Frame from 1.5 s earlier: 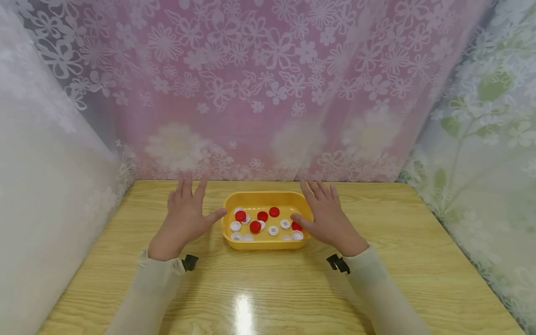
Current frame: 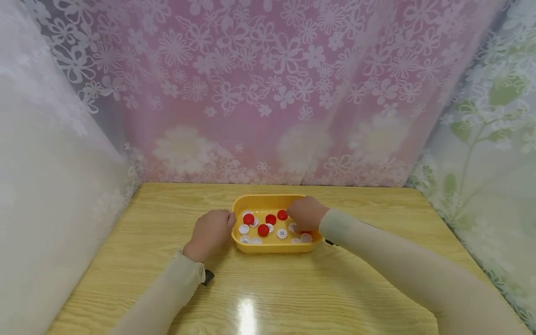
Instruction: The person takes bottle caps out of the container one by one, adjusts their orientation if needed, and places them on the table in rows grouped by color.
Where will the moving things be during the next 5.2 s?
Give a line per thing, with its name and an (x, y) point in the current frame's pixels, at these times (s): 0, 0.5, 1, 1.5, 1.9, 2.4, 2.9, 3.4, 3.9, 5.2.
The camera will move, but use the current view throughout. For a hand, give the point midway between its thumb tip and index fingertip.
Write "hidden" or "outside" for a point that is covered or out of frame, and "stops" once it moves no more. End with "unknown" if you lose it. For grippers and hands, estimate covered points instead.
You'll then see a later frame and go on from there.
white bottle cap: (292, 227) (290, 221) (282, 202) (291, 208) (287, 218) (257, 249) (246, 278) (250, 277) (248, 277) (247, 272)
left hand: (236, 223) (237, 220) (238, 220) (238, 220) (237, 219) (240, 213) stops
right hand: (300, 226) (298, 222) (291, 207) (296, 213) (289, 222) (260, 253) (251, 281) (256, 278) (257, 277) (288, 232)

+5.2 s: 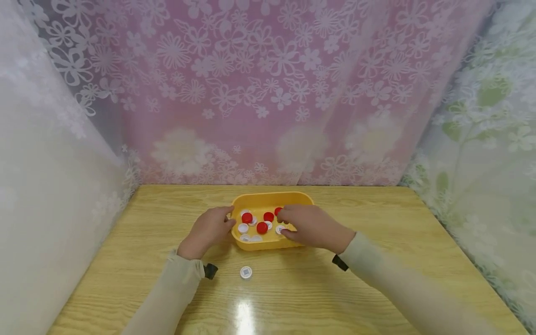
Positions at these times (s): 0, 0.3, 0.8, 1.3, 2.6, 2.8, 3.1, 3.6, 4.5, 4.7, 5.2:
white bottle cap: (303, 232) (303, 232) (303, 232) hidden hidden hidden (294, 207) (282, 231) (267, 258) (264, 265) (261, 270)
right hand: (286, 232) (310, 226) (309, 230) (305, 232) (303, 222) (301, 226) (297, 212) (285, 232) (270, 261) (268, 266) (265, 271)

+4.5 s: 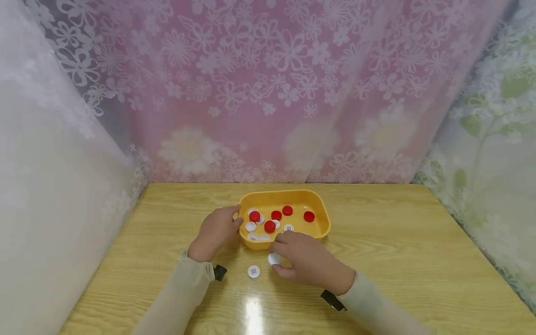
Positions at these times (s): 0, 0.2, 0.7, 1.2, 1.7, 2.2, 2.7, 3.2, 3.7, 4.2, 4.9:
white bottle cap: (274, 259) (272, 265) stops
right hand: (277, 261) (275, 267) (272, 271) (272, 272) (270, 270) (272, 265) (291, 199) (293, 212) (298, 232) (299, 226) (298, 224)

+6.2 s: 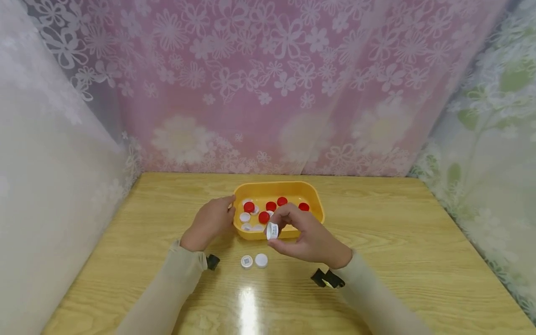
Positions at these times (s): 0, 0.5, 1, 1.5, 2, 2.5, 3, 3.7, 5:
white bottle cap: (272, 231) (274, 254) (276, 262) stops
right hand: (275, 235) (275, 258) (283, 263) (281, 261) (280, 262) (280, 260) (284, 254) (281, 214) (275, 219)

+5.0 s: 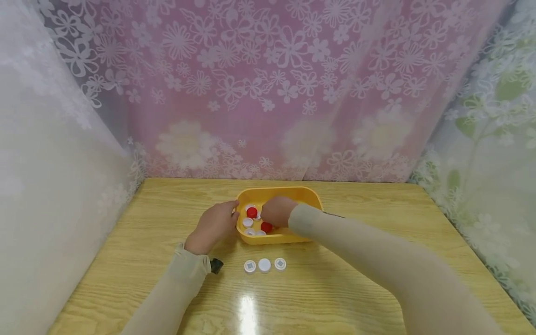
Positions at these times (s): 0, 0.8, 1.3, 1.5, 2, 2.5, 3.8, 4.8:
white bottle cap: hidden (262, 212) (262, 217) (275, 247) (293, 251) (294, 264) stops
right hand: (278, 223) (267, 211) (266, 217) (276, 245) (299, 253) (300, 264) (296, 266) (307, 227)

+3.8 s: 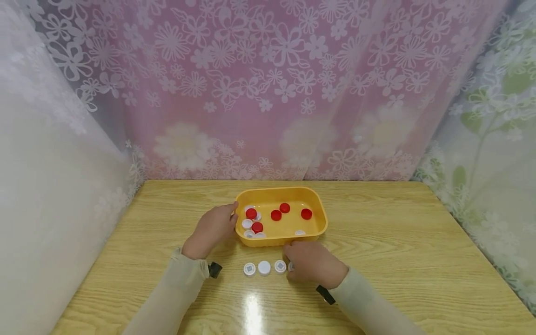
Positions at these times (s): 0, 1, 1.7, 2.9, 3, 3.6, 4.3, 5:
white bottle cap: (300, 233) (300, 233) hidden hidden hidden hidden (304, 247) (315, 269)
right hand: (296, 269) (307, 229) (302, 230) (302, 230) (302, 230) (302, 225) (309, 248) (319, 270)

